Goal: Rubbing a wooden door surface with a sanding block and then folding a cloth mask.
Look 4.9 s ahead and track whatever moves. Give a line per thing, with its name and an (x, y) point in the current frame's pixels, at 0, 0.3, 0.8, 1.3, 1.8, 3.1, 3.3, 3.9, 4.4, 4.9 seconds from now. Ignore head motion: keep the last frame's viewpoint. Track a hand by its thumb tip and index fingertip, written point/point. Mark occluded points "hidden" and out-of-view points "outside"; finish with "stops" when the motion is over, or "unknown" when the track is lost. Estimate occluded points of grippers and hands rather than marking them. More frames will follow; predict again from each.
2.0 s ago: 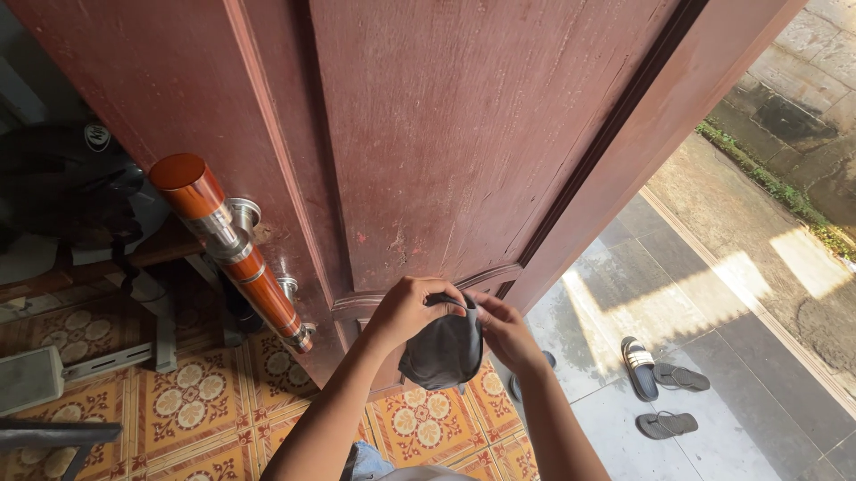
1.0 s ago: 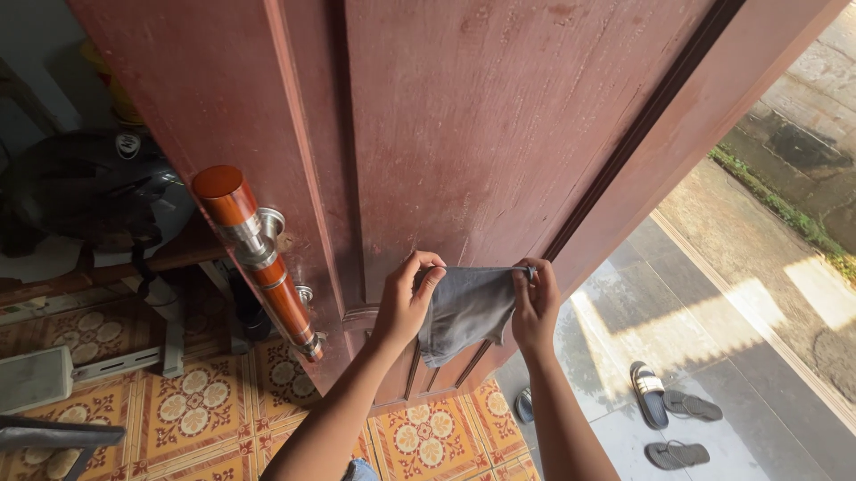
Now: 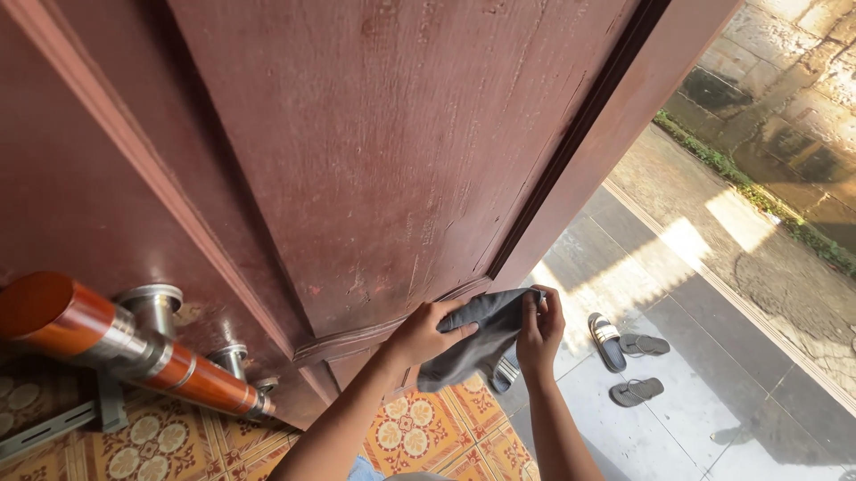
dark gray cloth: (476, 337) (482, 322) (465, 335) (470, 336) (478, 354) (477, 352) (466, 357) (463, 349) (450, 374) (439, 365)
left hand: (476, 329)/(468, 302) (482, 313)/(482, 293) (486, 290)/(487, 269) (482, 297)/(475, 279) (467, 305)/(475, 315) (467, 370)/(464, 328) (466, 361)/(462, 330) (446, 351)/(434, 332) (429, 358)/(414, 352) (416, 351)/(404, 348)
right hand: (529, 294)/(527, 292) (530, 296)/(526, 293) (473, 338)/(483, 317) (477, 349)/(483, 346) (504, 340)/(498, 327) (508, 328)/(499, 326) (492, 341)/(487, 339) (479, 357)/(480, 347) (476, 372)/(473, 356) (477, 347)/(479, 346)

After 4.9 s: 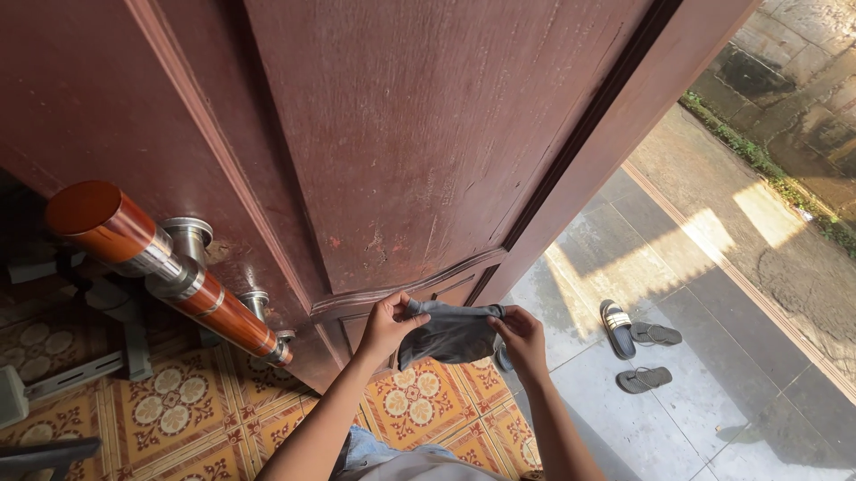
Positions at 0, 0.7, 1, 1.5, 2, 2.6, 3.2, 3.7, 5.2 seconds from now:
dark gray cloth: (451, 333) (450, 330) (453, 326) (458, 346) (459, 339) (463, 355) (460, 355) (468, 369) (465, 373)
left hand: (428, 318)/(417, 313) (424, 319)/(413, 284) (429, 336)/(417, 271) (434, 345)/(436, 310) (435, 330)/(432, 287) (444, 343)/(445, 331) (435, 348)/(434, 293) (443, 352)/(452, 317) (442, 354)/(430, 338)
right hand: (490, 318)/(492, 317) (490, 318)/(498, 319) (489, 319)/(502, 308) (493, 319)/(504, 309) (493, 320)/(500, 309) (491, 328)/(491, 312) (499, 333)/(505, 303) (508, 345)/(519, 318) (510, 356)/(510, 338)

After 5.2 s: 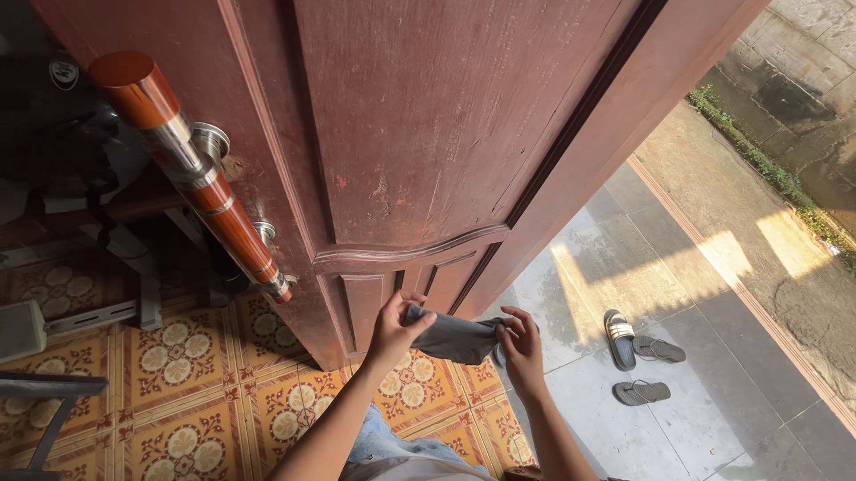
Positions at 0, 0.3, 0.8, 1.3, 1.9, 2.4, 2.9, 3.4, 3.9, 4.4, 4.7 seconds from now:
dark gray cloth: (455, 338) (453, 335) (453, 336) (454, 337) (453, 341) (462, 347) (461, 354) (448, 355) (445, 349) (460, 353) (464, 357)
left hand: (434, 317)/(424, 302) (430, 318)/(419, 302) (427, 318)/(417, 286) (424, 317)/(423, 299) (415, 320)/(419, 310) (434, 322)/(429, 315) (432, 314)/(437, 313) (425, 311)/(426, 310) (426, 318)/(419, 302) (434, 367)/(422, 301) (438, 366)/(419, 297)
right hand: (500, 327)/(501, 310) (500, 324)/(506, 307) (494, 329)/(505, 303) (495, 336)/(503, 311) (501, 333)/(501, 325) (510, 328)/(511, 326) (499, 329)/(502, 311) (478, 361)/(472, 356) (473, 351)/(462, 341) (477, 344)/(467, 334) (481, 343)/(472, 330)

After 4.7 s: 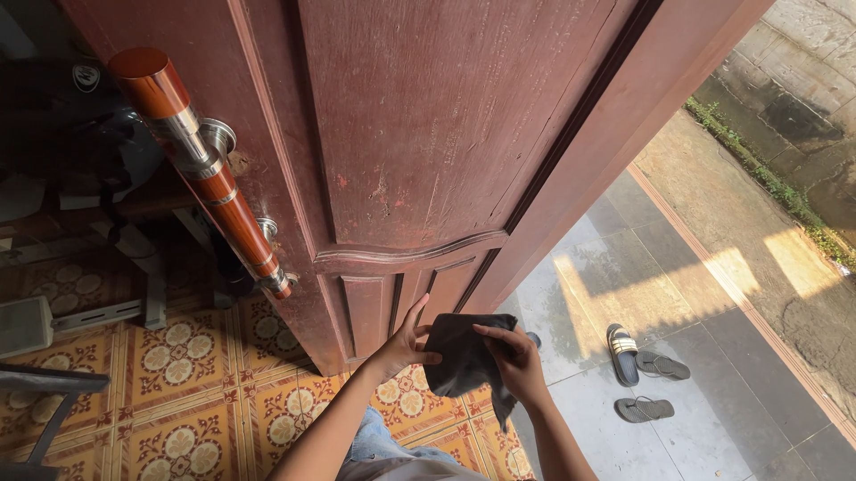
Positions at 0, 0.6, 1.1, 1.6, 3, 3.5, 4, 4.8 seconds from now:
dark gray cloth: (468, 354) (477, 352) (485, 351) (485, 348) (464, 325) stops
left hand: (442, 361)/(426, 295) (456, 382)/(453, 356) (454, 373)/(451, 362) (458, 357)/(447, 349) (458, 310)/(456, 309) (456, 307)/(454, 304) (428, 300)/(424, 299) (432, 296)/(427, 289)
right hand: (486, 341)/(477, 328) (497, 336)/(490, 320) (512, 329)/(508, 311) (519, 329)/(517, 307) (473, 356)/(503, 301) (468, 343)/(499, 301) (494, 335)/(518, 299) (508, 325)/(515, 305)

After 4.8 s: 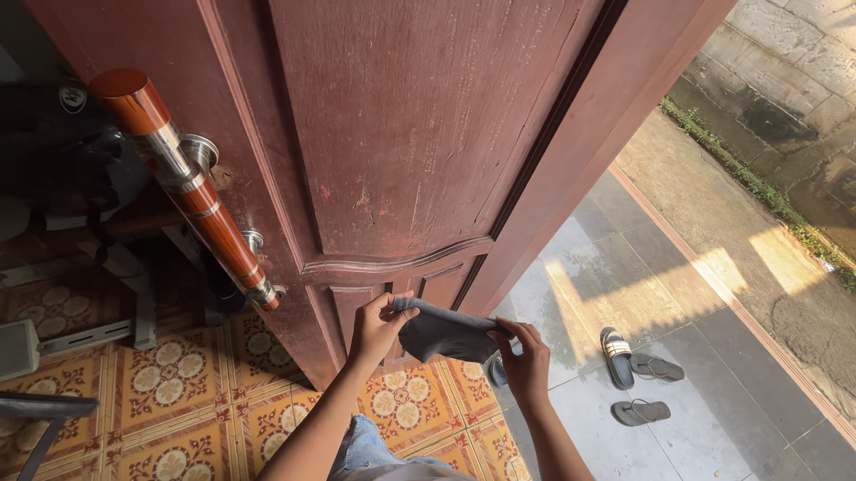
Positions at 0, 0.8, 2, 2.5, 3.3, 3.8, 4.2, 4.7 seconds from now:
dark gray cloth: (447, 333) (453, 337) (444, 350) (454, 340) (446, 330) (445, 334) (456, 324) (459, 320)
left hand: (416, 309)/(412, 303) (423, 310)/(397, 297) (460, 354)/(446, 336) (461, 346)/(450, 334) (443, 325)/(435, 316) (427, 333)/(419, 323) (436, 316)/(410, 314) (433, 290)/(423, 298)
right hand: (493, 335)/(499, 315) (502, 319)/(503, 317) (471, 316)/(471, 305) (501, 309)/(501, 290) (465, 334)/(459, 331) (465, 336)/(466, 341) (479, 320)/(479, 319) (488, 308)/(491, 314)

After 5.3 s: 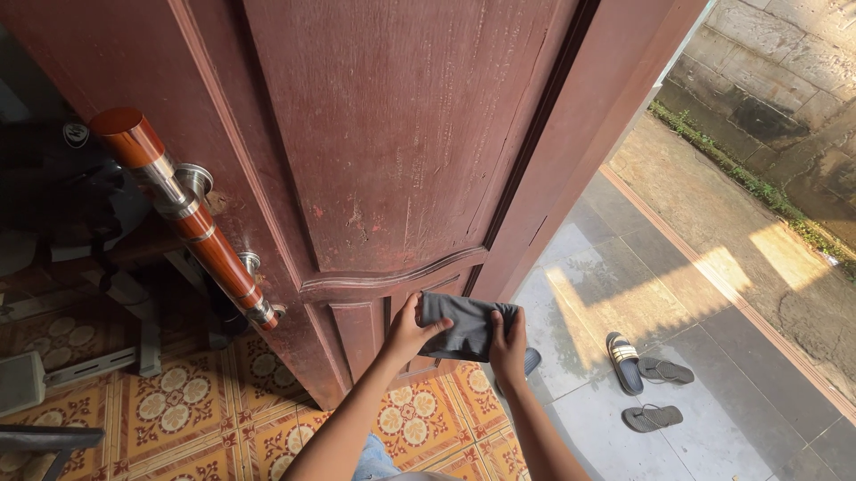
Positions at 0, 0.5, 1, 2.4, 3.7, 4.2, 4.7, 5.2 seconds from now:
dark gray cloth: (463, 327) (459, 330) (442, 332) (442, 350) (438, 347) (444, 349) stops
left hand: (452, 321)/(433, 299) (447, 329)/(437, 303) (440, 332)/(449, 310) (437, 338)/(443, 322) (438, 326)/(446, 310) (449, 363)/(452, 316) (457, 378)/(452, 343) (445, 366)/(449, 341)
right hand: (496, 309)/(502, 318) (488, 323)/(488, 324) (467, 335)/(476, 305) (448, 367)/(449, 336) (446, 349)/(449, 334) (450, 343)/(453, 328) (449, 340)/(461, 336) (440, 348)/(453, 312)

